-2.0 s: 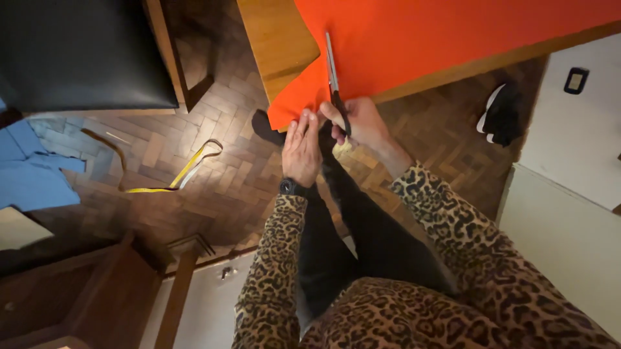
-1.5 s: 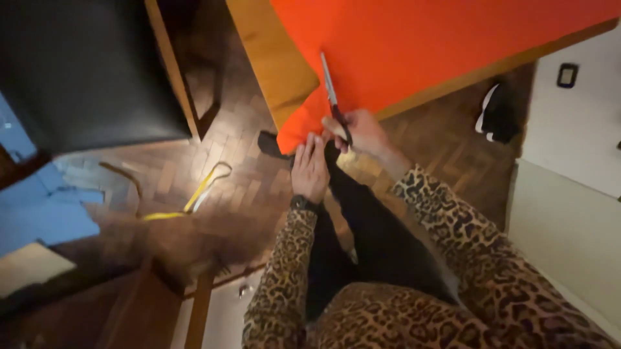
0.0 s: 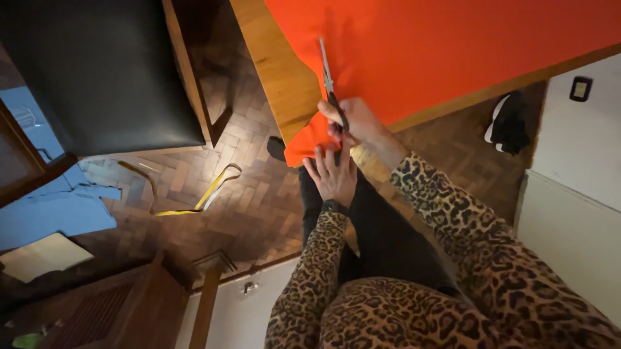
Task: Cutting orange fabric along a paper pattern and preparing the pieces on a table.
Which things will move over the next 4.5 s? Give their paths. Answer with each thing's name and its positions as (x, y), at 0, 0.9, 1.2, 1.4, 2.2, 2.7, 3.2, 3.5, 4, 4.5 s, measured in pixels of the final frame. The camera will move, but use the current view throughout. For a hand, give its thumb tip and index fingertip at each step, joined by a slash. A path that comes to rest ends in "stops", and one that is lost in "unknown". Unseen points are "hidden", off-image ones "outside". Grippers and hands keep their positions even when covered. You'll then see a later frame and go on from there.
black-handled scissors: (331, 91) (325, 66) (317, 54) (314, 39) (311, 10) outside outside outside outside outside
left hand: (349, 157)/(345, 141) (350, 157)/(347, 139) (349, 155)/(347, 139) (349, 155)/(347, 138) (351, 155)/(350, 138) (353, 155)/(352, 137) (354, 154)/(354, 135) stops
right hand: (322, 103)/(335, 127) (317, 78)/(330, 104) (308, 69)/(327, 95) (309, 56)/(325, 85) (300, 22)/(319, 52) outside/(318, 29) outside outside outside outside

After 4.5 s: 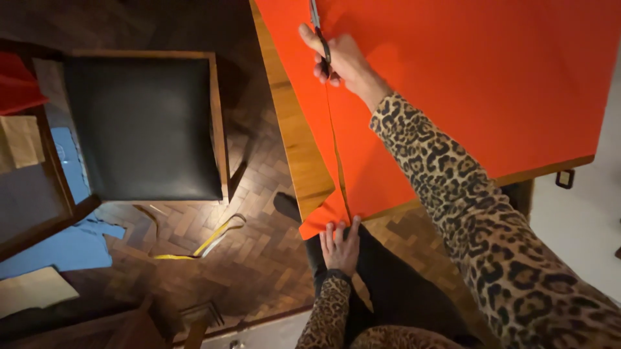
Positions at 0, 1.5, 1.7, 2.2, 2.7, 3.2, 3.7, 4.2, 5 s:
black-handled scissors: (318, 29) outside outside outside outside outside outside outside outside
left hand: (355, 232)/(357, 219) (364, 60)/(324, 28) (365, 58)/(328, 24) (371, 56)/(337, 20) (373, 51)/(338, 16) stops
right hand: (305, 32)/(321, 61) outside outside outside outside outside outside outside outside

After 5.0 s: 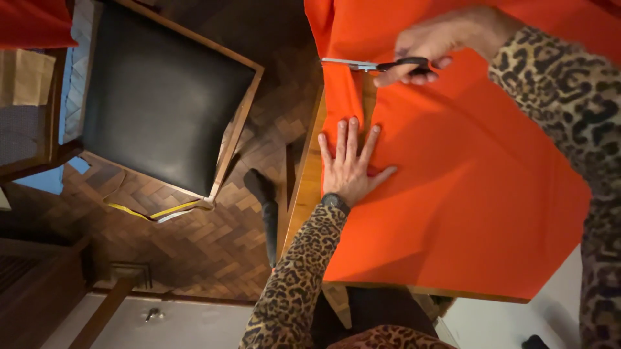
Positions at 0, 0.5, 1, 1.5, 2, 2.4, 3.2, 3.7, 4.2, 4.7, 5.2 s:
black-handled scissors: (375, 67) (354, 68) (466, 84) (455, 198) (428, 174) (382, 156) outside outside outside outside outside
large orange fabric: (456, 145) (456, 145) (456, 145) (456, 145) (456, 145) (456, 145) (456, 145) (456, 145) outside outside outside
orange fabric strip: hidden (346, 114) (334, 144) (292, 93) hidden hidden hidden hidden hidden hidden hidden
left hand: (394, 168)/(376, 125) (396, 169)/(376, 125) (338, 176)/(348, 139) (316, 51)/(320, 49) unknown
right hand: (383, 86)/(423, 83) (362, 88)/(400, 77) (465, 110)/(460, 128) (433, 212)/(431, 208) (396, 182)/(394, 193) (343, 160)/(344, 166) (297, 187)/(308, 185) (320, 169)/(340, 176) (313, 154)/(331, 154) (311, 155)/(313, 153) (342, 163)/(349, 163)

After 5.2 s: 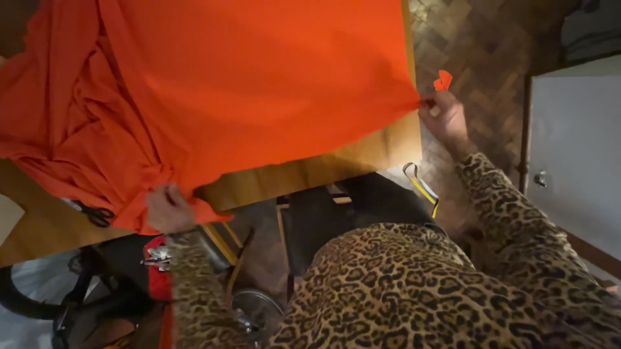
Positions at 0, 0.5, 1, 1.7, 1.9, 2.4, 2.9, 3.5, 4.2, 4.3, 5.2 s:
large orange fabric: (228, 92) (258, 102) (259, 115) (224, 111) (219, 114) (240, 118) (253, 138) (235, 143) (234, 131) (233, 131) (230, 145)
left hand: (176, 181)/(165, 184) (174, 153)/(156, 158) (196, 158)/(177, 173) (242, 272)/(240, 258) (230, 265)/(222, 256) (178, 214)/(170, 213) (176, 181)/(174, 185) (253, 220)/(233, 212) (242, 213)/(236, 205) (240, 212)/(234, 204) (239, 222)/(234, 219)
right hand: (423, 107)/(424, 99) (432, 72)/(434, 61) unknown

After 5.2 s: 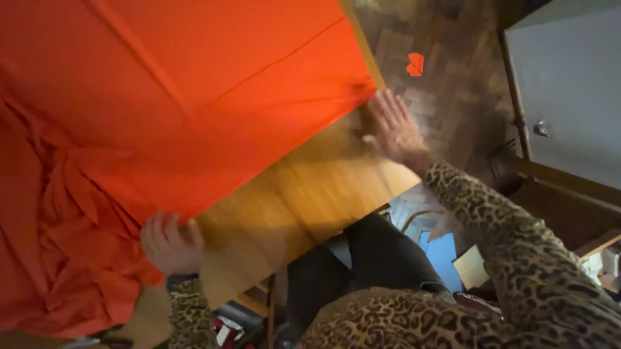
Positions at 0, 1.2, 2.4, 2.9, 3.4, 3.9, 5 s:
large orange fabric: (165, 121) (151, 133) (176, 123) (198, 113) (210, 101) (195, 111) (211, 119)
left hand: (186, 213)/(179, 210) (285, 61)/(272, 57) (243, 172)/(197, 156) (213, 170)/(170, 150) (125, 193)/(93, 207) (91, 210)/(59, 223) (210, 176)/(180, 157)
right hand: (361, 139)/(368, 101) (319, 162)/(324, 124) (323, 87)/(335, 40) (337, 94)/(346, 41) (339, 88)/(355, 40) (342, 83)/(354, 27) (360, 96)/(379, 40)

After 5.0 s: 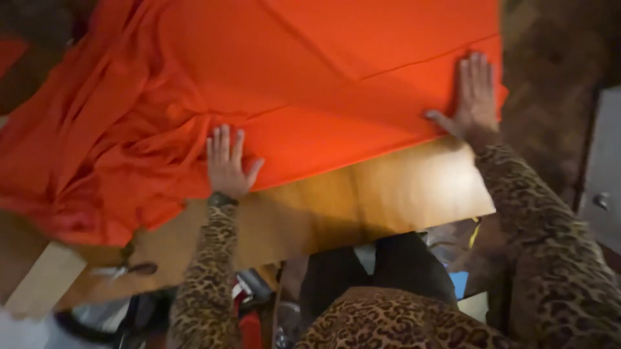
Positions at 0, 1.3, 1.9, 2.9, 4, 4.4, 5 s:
large orange fabric: (267, 102) (302, 140) (293, 81) stops
left hand: (251, 160)/(227, 134) (265, 128)/(242, 102) (302, 217)/(276, 197) (241, 288)/(208, 283) outside outside outside
right hand: (425, 115)/(465, 62) (414, 85)/(443, 42) (441, 132)/(470, 92) (356, 261)/(365, 226) (333, 279)/(312, 256) (330, 289)/(311, 260) (290, 322)/(291, 300)

